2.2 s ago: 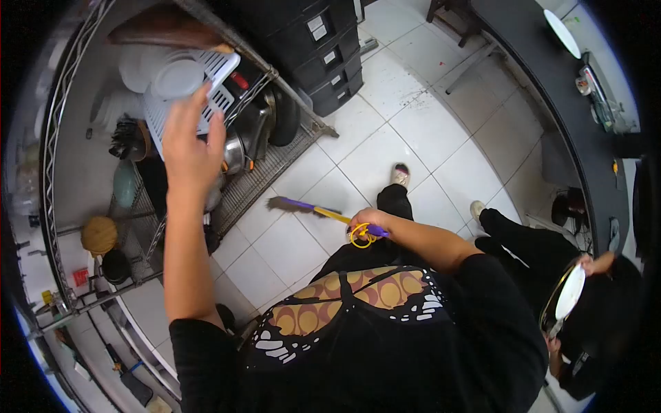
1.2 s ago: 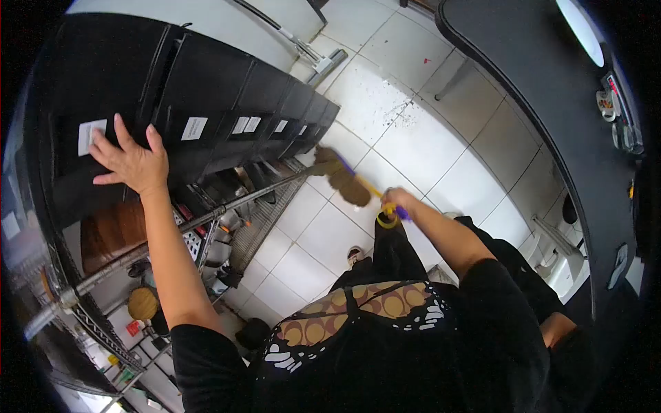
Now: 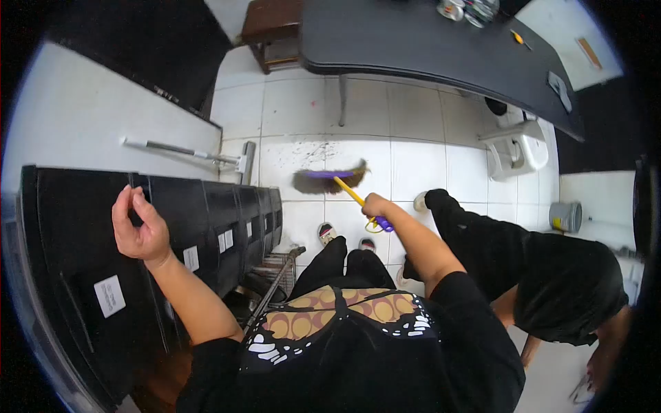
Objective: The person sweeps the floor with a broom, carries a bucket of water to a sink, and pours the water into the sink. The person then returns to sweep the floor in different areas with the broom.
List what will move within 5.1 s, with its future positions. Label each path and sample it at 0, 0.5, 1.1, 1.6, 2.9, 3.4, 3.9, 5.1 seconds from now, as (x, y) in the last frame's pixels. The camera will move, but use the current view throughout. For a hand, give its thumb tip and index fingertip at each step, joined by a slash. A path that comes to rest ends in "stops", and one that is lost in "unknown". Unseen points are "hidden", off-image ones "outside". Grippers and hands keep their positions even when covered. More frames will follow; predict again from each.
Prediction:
broom with yellow handle and purple head: (343, 185) (373, 223) (440, 207) (310, 131) (350, 232) (298, 136) (342, 164) (357, 144)
left hand: (134, 193)/(126, 186) (165, 178)/(159, 170) (173, 166)/(166, 155) (173, 160)/(166, 147) (465, 277)/(463, 279) (463, 223)/(462, 225) unknown
right hand: (363, 212)/(368, 213) (404, 274)/(402, 269) (429, 231)/(430, 234) (310, 154)/(312, 155) (363, 210)/(366, 204) (308, 123)/(315, 120) (331, 145)/(335, 143) (355, 137)/(358, 136)

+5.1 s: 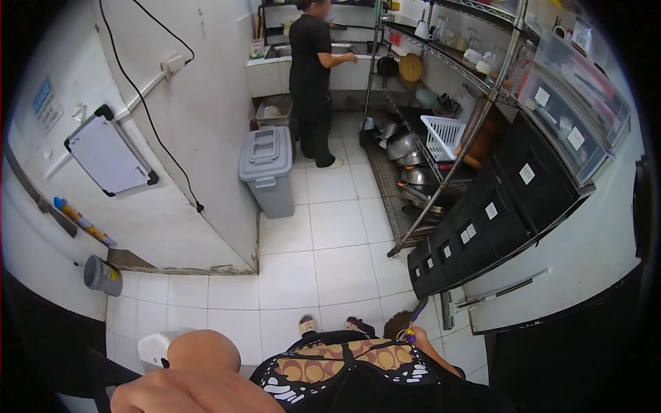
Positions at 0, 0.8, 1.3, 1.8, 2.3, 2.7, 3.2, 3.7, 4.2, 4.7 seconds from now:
broom with yellow handle and purple head: (408, 323) (417, 324) (417, 327) (416, 326) (417, 326) (418, 325) (417, 325) (417, 326) (424, 313) (412, 299)
right hand: (410, 328)/(409, 329) (418, 330)/(417, 332) (417, 333)/(414, 335) (414, 332)/(411, 333) (416, 333)/(414, 334) (417, 333)/(416, 334) (416, 333)/(415, 334) (416, 333)/(415, 335) (421, 327)/(419, 330) (415, 315)/(413, 318)

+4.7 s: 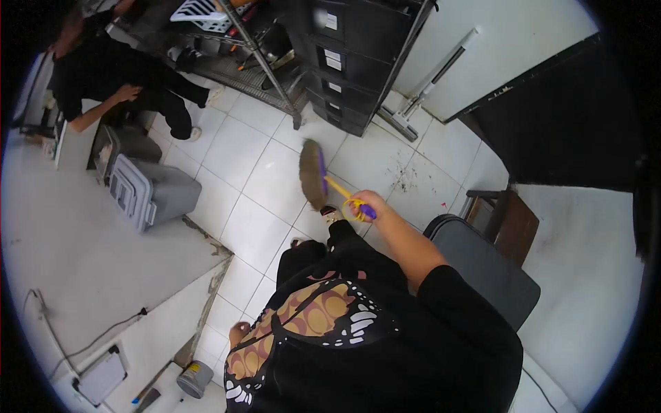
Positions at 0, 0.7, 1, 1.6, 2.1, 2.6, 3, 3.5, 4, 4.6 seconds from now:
broom with yellow handle and purple head: (333, 184) (389, 170) (376, 163) (417, 165) (423, 162) (440, 143) (438, 127) (443, 136) (448, 136) (472, 129)
white and steel flat mop: (426, 91) (426, 91) (426, 91) (426, 91) (426, 91) (426, 91) (426, 91) (426, 81) (454, 51) (462, 26)
left hand: (247, 326)/(246, 326) (208, 238)/(209, 238) (229, 213)/(230, 212) (263, 201)/(261, 201) (295, 144)/(291, 143) (329, 120)/(326, 120) (458, 84)/(458, 80) (467, 61)/(458, 49) (522, 51)/(523, 42) (546, 32)/(549, 23)
right hand: (351, 195)/(352, 200) (400, 208)/(401, 205) (398, 195)/(396, 197) (442, 180)/(440, 182) (455, 182)/(452, 186) (457, 186)/(455, 194) (449, 181)/(445, 182) (452, 184)/(444, 181) (455, 181)/(446, 177) (479, 174)/(473, 169)

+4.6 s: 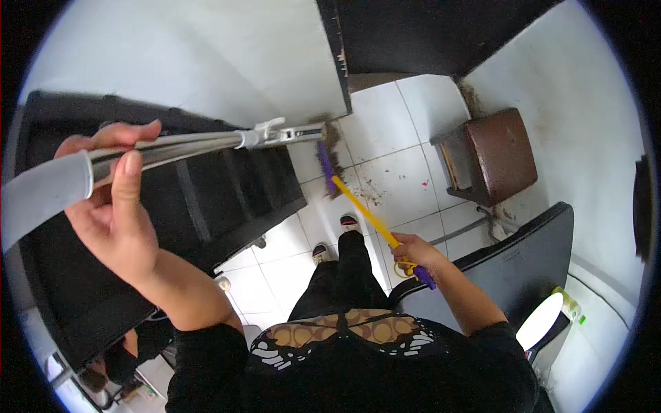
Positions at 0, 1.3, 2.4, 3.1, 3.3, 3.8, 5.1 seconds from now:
broom with yellow handle and purple head: (349, 195) (391, 225) (381, 189) (428, 195) (414, 159) (415, 158) (454, 224)
white and steel flat mop: (201, 142) (272, 109) (273, 131) (276, 123) (276, 125) (276, 120) (280, 123)
left hand: (132, 154)/(101, 132) (230, 62)/(210, 51) (252, 105)/(238, 101) (254, 100)/(241, 98) (259, 105)/(245, 105) (263, 105)/(258, 109) (325, 145)/(321, 141)
right hand: (392, 252)/(385, 240) (392, 323)/(400, 305) (379, 232)/(378, 238) (414, 197)/(412, 199) (404, 174)/(404, 177) (427, 243)/(422, 233) (445, 274)/(445, 285)

